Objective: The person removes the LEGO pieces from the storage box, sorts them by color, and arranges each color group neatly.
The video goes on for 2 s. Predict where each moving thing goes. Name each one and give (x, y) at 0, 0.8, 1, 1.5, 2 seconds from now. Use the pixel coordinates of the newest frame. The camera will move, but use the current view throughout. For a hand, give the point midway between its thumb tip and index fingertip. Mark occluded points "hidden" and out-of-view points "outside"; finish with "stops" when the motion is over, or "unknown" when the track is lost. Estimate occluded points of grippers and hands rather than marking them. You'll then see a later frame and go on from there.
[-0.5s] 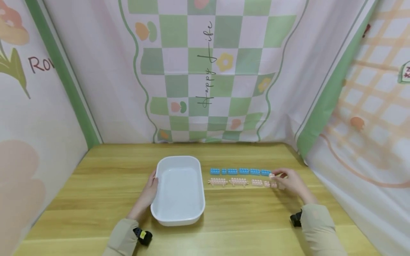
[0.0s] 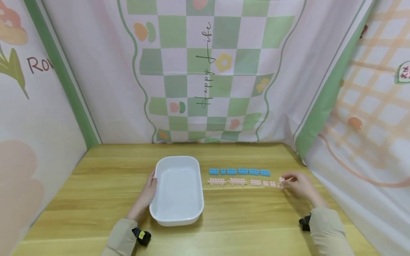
small pink LEGO brick: (281, 179) (288, 185) stops
right hand: (290, 180) (297, 185) stops

